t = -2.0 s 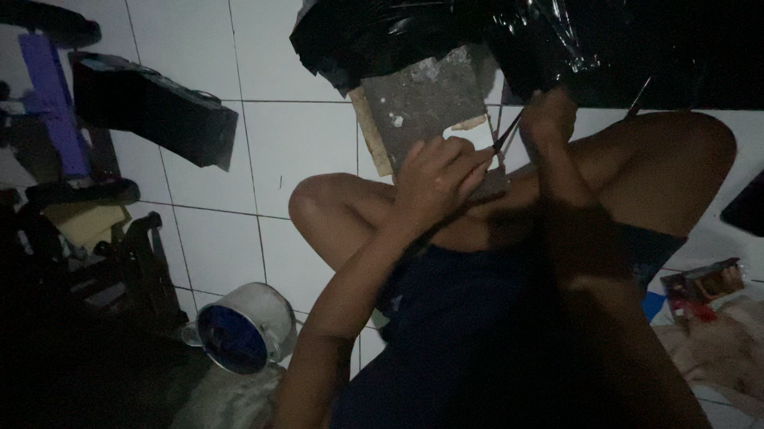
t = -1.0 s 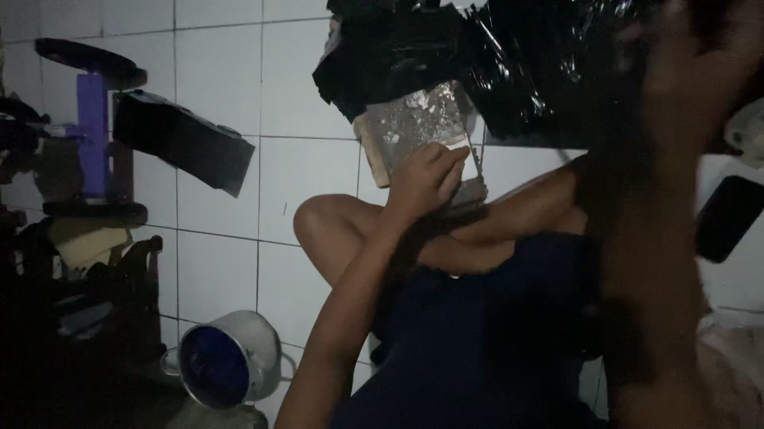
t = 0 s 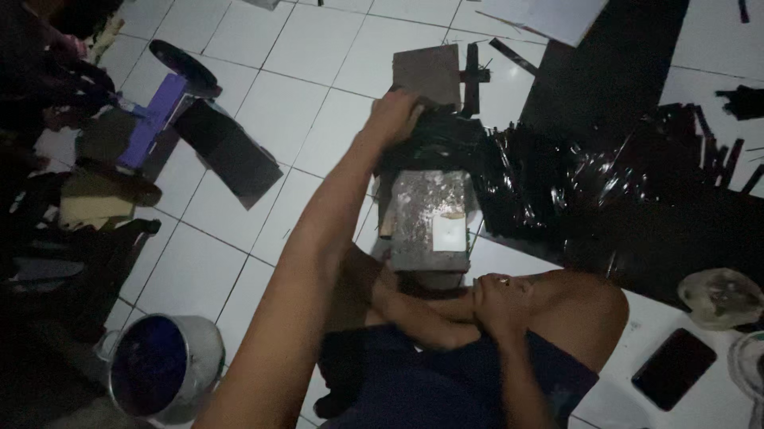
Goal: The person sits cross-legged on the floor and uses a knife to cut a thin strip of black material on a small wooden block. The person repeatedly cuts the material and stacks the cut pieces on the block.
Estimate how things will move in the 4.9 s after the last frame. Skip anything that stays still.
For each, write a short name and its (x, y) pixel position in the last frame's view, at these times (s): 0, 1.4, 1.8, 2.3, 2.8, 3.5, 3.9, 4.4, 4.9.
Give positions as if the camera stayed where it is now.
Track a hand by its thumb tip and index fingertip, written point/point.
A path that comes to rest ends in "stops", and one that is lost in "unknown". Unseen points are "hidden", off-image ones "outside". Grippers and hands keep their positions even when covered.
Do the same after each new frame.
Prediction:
thin black strip: hidden (436, 52) (441, 55) (454, 75) (630, 35) (475, 208) (448, 253) (433, 275) (467, 318)
left hand: (421, 107)/(420, 97) (432, 18)/(433, 11) (447, 29)/(447, 21) (441, 98)/(432, 68) (439, 133)/(435, 107) (447, 224)/(459, 202) (429, 268)/(445, 242) (415, 294)/(427, 266) (389, 181)/(396, 153)
right hand: (477, 283)/(485, 284) (473, 271)/(481, 274) (479, 245)/(483, 243) (451, 89)/(450, 81) (585, 34)/(582, 51) (478, 217)/(483, 212) (462, 263)/(460, 239) (455, 279)/(450, 269) (495, 320)/(501, 297)

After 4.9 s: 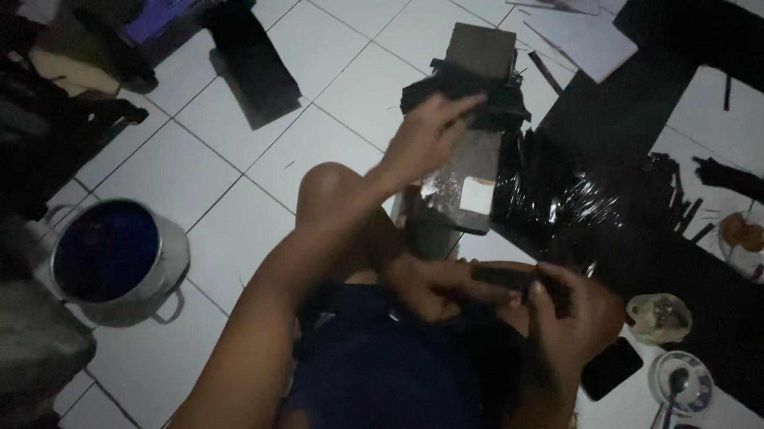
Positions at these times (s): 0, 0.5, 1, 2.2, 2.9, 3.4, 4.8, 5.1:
thin black strip: (504, 278) (486, 295) (474, 295) (474, 257) (475, 262) (484, 260) (491, 262) (491, 262)
thin black strip: hidden (515, 98) (484, 261) hidden hidden hidden hidden hidden
left hand: (462, 127)/(477, 100) (503, 103)/(507, 112) (472, 275)/(496, 263) (464, 264)/(472, 250) (455, 266)/(469, 261) (471, 273)/(480, 255) (472, 263)/(484, 256) (472, 264)/(485, 257)
right hand: (533, 284)/(543, 265) (516, 314)/(518, 305) (503, 307)/(508, 294) (486, 265)/(483, 253) (487, 270)/(483, 258) (502, 255)/(498, 258) stops

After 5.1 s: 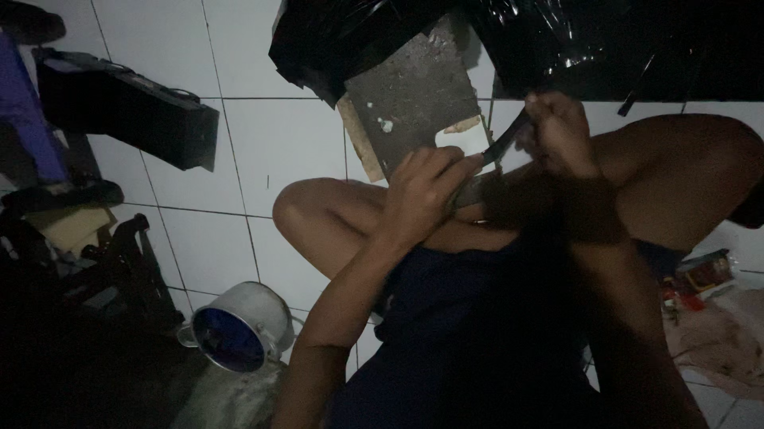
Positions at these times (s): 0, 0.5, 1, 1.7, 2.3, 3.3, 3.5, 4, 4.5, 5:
thin black strip: (506, 137) (508, 137) (508, 135) (560, 140) (425, 125) (373, 178) (370, 179) (373, 173) (391, 185) (484, 153)
left hand: (468, 174)/(479, 159) (470, 176)/(478, 161) (478, 176)/(487, 157) (496, 179)/(504, 161) (395, 105)/(432, 81) (450, 174)/(453, 154) (451, 174)/(457, 159) (446, 174)/(458, 163) (466, 179)/(477, 156) (455, 178)/(467, 164)
right hand: (532, 98)/(525, 109) (541, 90)/(530, 104) (545, 87)/(538, 100) (692, 126)/(683, 145) (545, 207)/(551, 194) (471, 163)/(467, 149) (477, 165)/(468, 155) (513, 161)/(477, 155) (493, 131)/(497, 140) (506, 124)/(508, 135)

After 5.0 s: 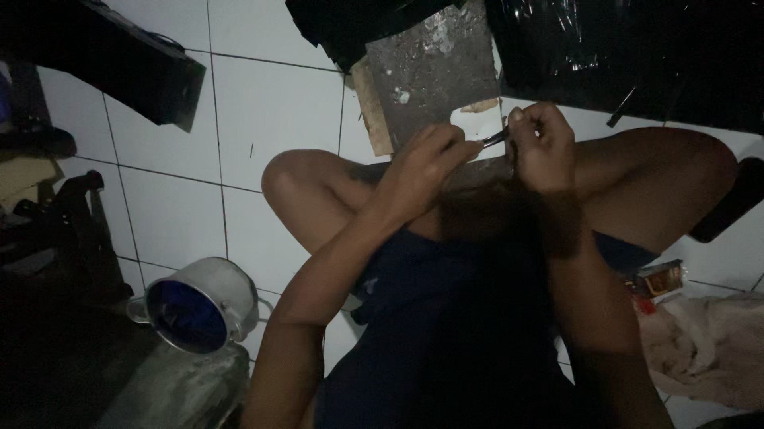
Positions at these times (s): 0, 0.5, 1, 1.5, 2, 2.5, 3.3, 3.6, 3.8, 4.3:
thin black strip: (493, 139) (501, 134) (506, 133) (512, 130) (512, 131) (519, 122) hidden hidden hidden hidden
left hand: (464, 160)/(478, 146) (463, 157)/(479, 145) (470, 173)/(486, 144) (483, 205)/(494, 146) (492, 225)/(499, 146) (489, 157)/(517, 134) (474, 157)/(491, 129) (462, 134)/(471, 112) (419, 20)/outside (434, 50)/(445, 30)
right hand: (515, 114)/(515, 126) (523, 106)/(520, 118) (532, 98)/(531, 109) (536, 92)/(538, 102) (536, 91)/(537, 101) (542, 87)/(548, 94) outside (596, 56)/(608, 43) (555, 114)/(557, 107) (553, 126)/(547, 123)

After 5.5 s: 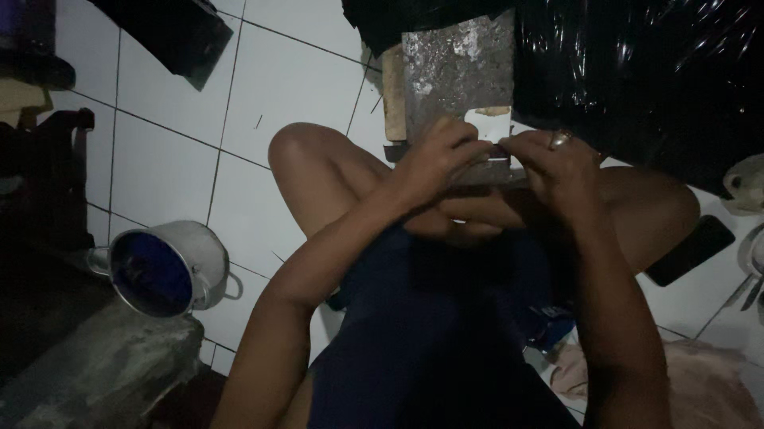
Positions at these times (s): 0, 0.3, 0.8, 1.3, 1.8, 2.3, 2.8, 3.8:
thin black strip: (495, 150) (496, 151) (505, 148) (515, 144) (519, 141) (522, 141) (524, 139) (499, 123)
left hand: (480, 162)/(489, 147) (474, 161)/(490, 148) (489, 157)/(504, 142) (482, 156)/(502, 143) (481, 153)/(503, 141) (483, 157)/(511, 142) (487, 153)/(519, 140) (479, 138)/(497, 103)
right hand: (518, 150)/(504, 143) (532, 166)/(505, 142) (514, 132)/(515, 141) (536, 125)/(530, 138) (541, 117)/(539, 129) (543, 114)/(543, 125) (549, 115)/(541, 126) (496, 194)/(506, 169)

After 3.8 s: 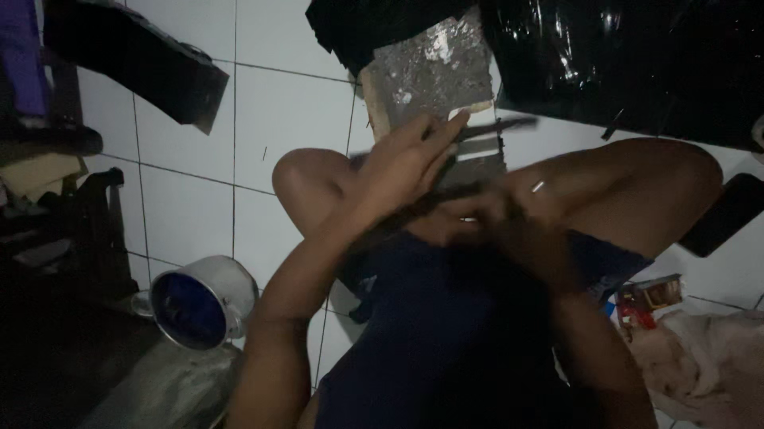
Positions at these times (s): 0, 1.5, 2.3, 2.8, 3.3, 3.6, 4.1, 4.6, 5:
thin black strip: (472, 131) (388, 158) (394, 170) (490, 142) (501, 138) (504, 136) (507, 135) stops
left hand: (454, 148)/(467, 112) (474, 163)/(477, 150) (491, 154)/(493, 142) (480, 155)/(482, 145) (483, 155)/(486, 145) (482, 155)/(488, 144) stops
right hand: (484, 200)/(490, 174) (502, 158)/(492, 147) (502, 132)/(505, 138) (510, 126)/(510, 138) (519, 115)/(519, 129) (522, 112)/(522, 121) (527, 107)/(528, 116) (531, 105)/(528, 118) (532, 105)/(533, 114)

